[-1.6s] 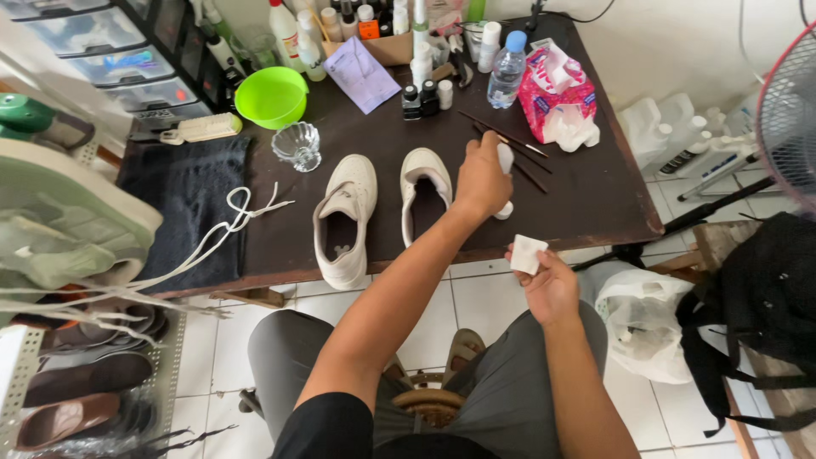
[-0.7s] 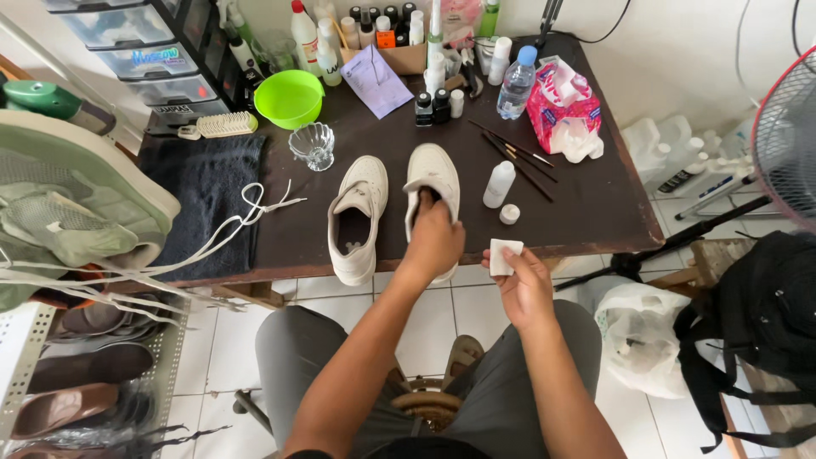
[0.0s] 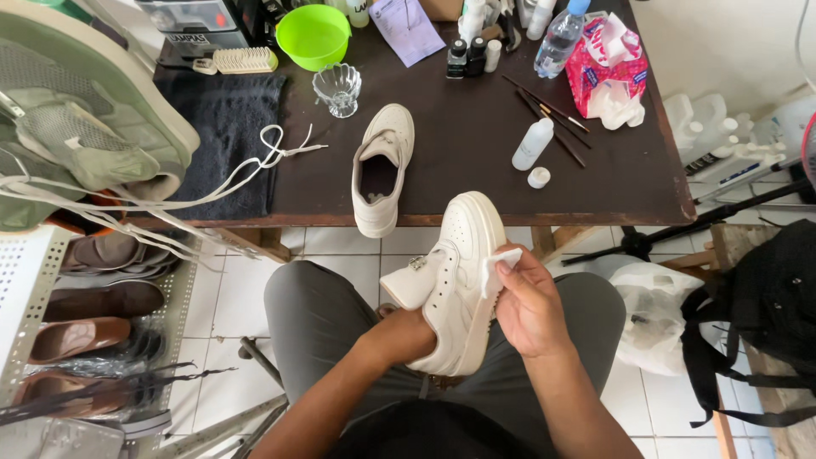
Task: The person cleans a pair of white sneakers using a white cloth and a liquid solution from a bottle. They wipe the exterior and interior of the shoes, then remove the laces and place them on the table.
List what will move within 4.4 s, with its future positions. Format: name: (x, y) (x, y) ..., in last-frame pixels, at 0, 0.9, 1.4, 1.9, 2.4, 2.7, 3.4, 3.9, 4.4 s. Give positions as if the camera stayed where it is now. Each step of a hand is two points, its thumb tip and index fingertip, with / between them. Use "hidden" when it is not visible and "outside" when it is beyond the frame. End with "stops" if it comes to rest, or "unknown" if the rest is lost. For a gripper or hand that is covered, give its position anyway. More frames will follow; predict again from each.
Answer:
white sneaker: (456, 283) (454, 299) (461, 296) (463, 319) (453, 290) (454, 284) (465, 282) (458, 273) (465, 288)
small white cloth: (500, 265) (498, 270) (520, 254) (518, 255) (499, 280) (474, 296) (501, 273) (483, 255) (493, 272)
left hand: (442, 327)/(444, 320) (403, 320)/(410, 309) (402, 319)/(409, 305) (410, 329)/(418, 310) (406, 329)/(413, 303) (433, 328)/(439, 293) (449, 352)/(456, 294) (442, 254)/(446, 257) (460, 268)/(459, 266)
right hand: (501, 266)/(498, 257) (472, 266)/(484, 265) (494, 264)/(506, 249) (503, 255)/(513, 245) (470, 286)/(481, 281) (457, 295)/(470, 291) (485, 268)/(498, 269) (462, 255)/(476, 254) (472, 281)/(477, 275)

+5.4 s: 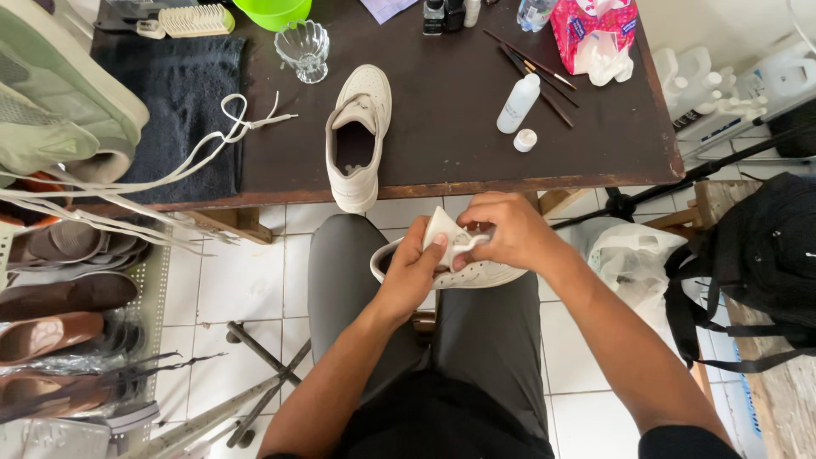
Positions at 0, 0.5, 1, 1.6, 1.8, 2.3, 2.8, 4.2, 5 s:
small white cloth: (469, 241) (464, 247) (468, 222) (465, 246) (458, 255) (455, 233) (472, 253) (485, 264) (538, 276)
left hand: (437, 237)/(449, 232) (429, 232)/(449, 227) (449, 249)/(446, 249) (448, 280)/(458, 247) (449, 282)/(459, 248) (444, 281)/(454, 247) (455, 279)/(455, 267) (461, 285)/(473, 274) (498, 355)/(491, 279)
right hand: (452, 262)/(458, 233) (444, 261)/(462, 242) (448, 230)/(457, 237) (444, 266)/(444, 239) (438, 271)/(436, 249) (448, 242)/(450, 235) (462, 259)/(462, 246) (478, 268)/(480, 256) (525, 274)/(530, 264)

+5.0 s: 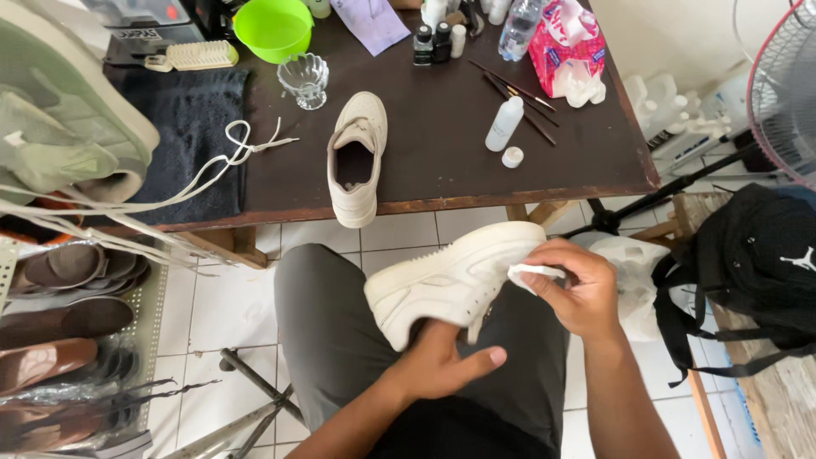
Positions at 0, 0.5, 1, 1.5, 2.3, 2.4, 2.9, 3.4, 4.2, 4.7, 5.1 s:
white sneaker: (453, 280) (419, 279) (435, 296) (446, 308) (442, 310) (433, 311) (430, 262) (436, 160) (436, 119) stops
small white cloth: (533, 274) (495, 276) (485, 267) (468, 268) (451, 269) (446, 263) (533, 259) (546, 207) (588, 169) (550, 174) (523, 178)
small translucent solution bottle: (504, 124) (504, 124) (504, 124) (504, 124) (504, 124) (504, 124) (504, 124) (504, 124) (510, 113) (514, 178) (494, 178)
left hand: (501, 349)/(490, 280) (381, 292)/(414, 265) (457, 318)/(463, 299) (457, 330)/(462, 328) (458, 335)/(454, 342) (468, 334)/(455, 346) (462, 285)/(453, 295) (456, 134)/(443, 133) (527, 120)/(506, 92) (517, 189)/(519, 154) (489, 166)/(500, 150)
right hand: (521, 273)/(525, 264) (486, 278)/(489, 270) (461, 278)/(473, 265) (445, 285)/(470, 279) (444, 273)/(446, 268) (435, 272)/(447, 268) (551, 263)/(534, 254) (556, 196)/(556, 187) (587, 162)/(601, 159) (537, 174)/(551, 156) (524, 182)/(529, 159)

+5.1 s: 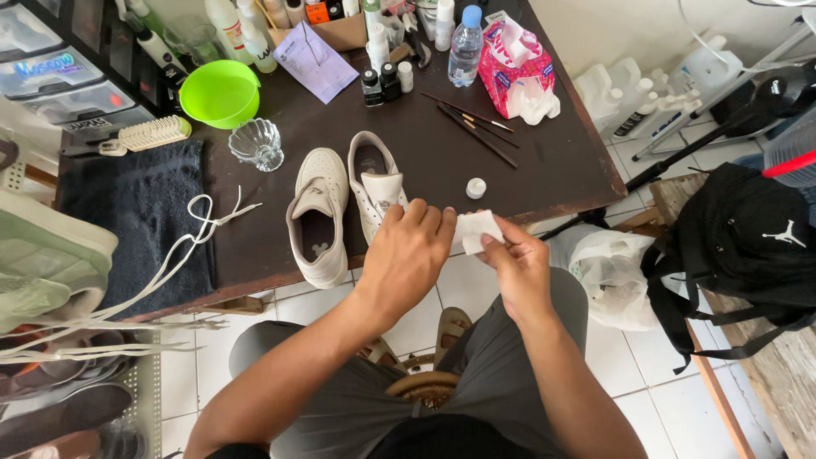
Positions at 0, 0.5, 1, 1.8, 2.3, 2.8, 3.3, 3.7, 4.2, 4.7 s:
white sneaker: (377, 189) (377, 189) (377, 189) (377, 189) (391, 210) (408, 243) (426, 322) (407, 332) (395, 329) (398, 342)
small white cloth: (479, 231) (483, 232) (513, 224) (535, 241) (492, 251) (483, 278) (443, 292) (435, 274) (425, 331) (424, 324)
small translucent solution bottle: (451, 233) (460, 212) (468, 191) (474, 154) stops
left hand: (440, 232)/(449, 213) (438, 229)/(451, 216) (468, 213)/(462, 175) (489, 155)/(472, 122) (430, 151)/(392, 167) (382, 240)/(397, 245) (377, 299)/(407, 317) (398, 340)/(393, 363) (414, 367)/(374, 373) (413, 370)/(378, 379)
right hand: (480, 237)/(483, 210) (484, 238)/(486, 211) (520, 230)/(517, 207) (543, 241)/(541, 228) (489, 244)/(491, 233) (464, 290)/(465, 274) (414, 298)/(419, 293) (403, 282)/(414, 278) (406, 344)/(413, 339) (395, 332)/(407, 327)

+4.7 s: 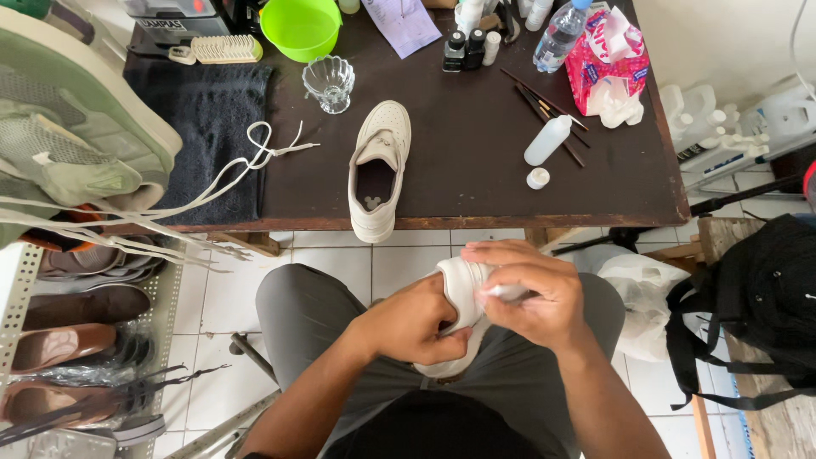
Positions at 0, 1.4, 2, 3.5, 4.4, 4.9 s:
white sneaker: (462, 306) (491, 258) (485, 262) (475, 272) (463, 263) (485, 252)
small white cloth: (504, 292) (527, 298) (548, 302) (525, 294) (543, 308) (537, 302)
left hand: (470, 337)/(430, 338) (482, 288)/(479, 309) (498, 304)/(506, 291) (456, 290)/(454, 319) (489, 324)/(500, 303) (476, 276)/(476, 262)
right hand: (473, 294)/(483, 292) (524, 291)/(528, 288) (525, 281)/(531, 284) (518, 270)/(520, 273) (511, 293)/(520, 293) (526, 283)/(530, 282)

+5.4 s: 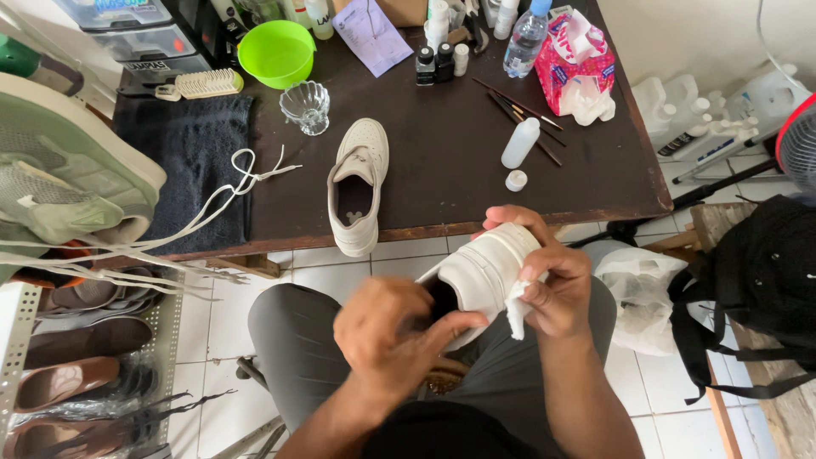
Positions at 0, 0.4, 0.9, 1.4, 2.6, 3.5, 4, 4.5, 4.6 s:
white sneaker: (482, 278) (469, 295) (467, 284) (459, 296) (443, 297) (448, 346) (441, 338) (439, 344) (434, 345)
small white cloth: (518, 306) (515, 298) (505, 288) (510, 282) (480, 241) (457, 282) (455, 290) (446, 284) (445, 301)
left hand: (487, 320)/(426, 318) (467, 314)/(473, 216) (471, 274)/(472, 208) (465, 272)/(461, 215) (429, 271)/(452, 225) (421, 294)/(446, 268) (412, 280)/(439, 254) (436, 322)/(417, 264) (426, 317)/(418, 265)
right hand: (527, 287)/(523, 286) (524, 283)/(518, 279) (491, 273)/(500, 271) (476, 266)/(485, 273) (488, 236)/(483, 233) (445, 275)/(448, 275) (443, 280)/(447, 284) (437, 270)/(439, 271) (433, 297)/(442, 297)

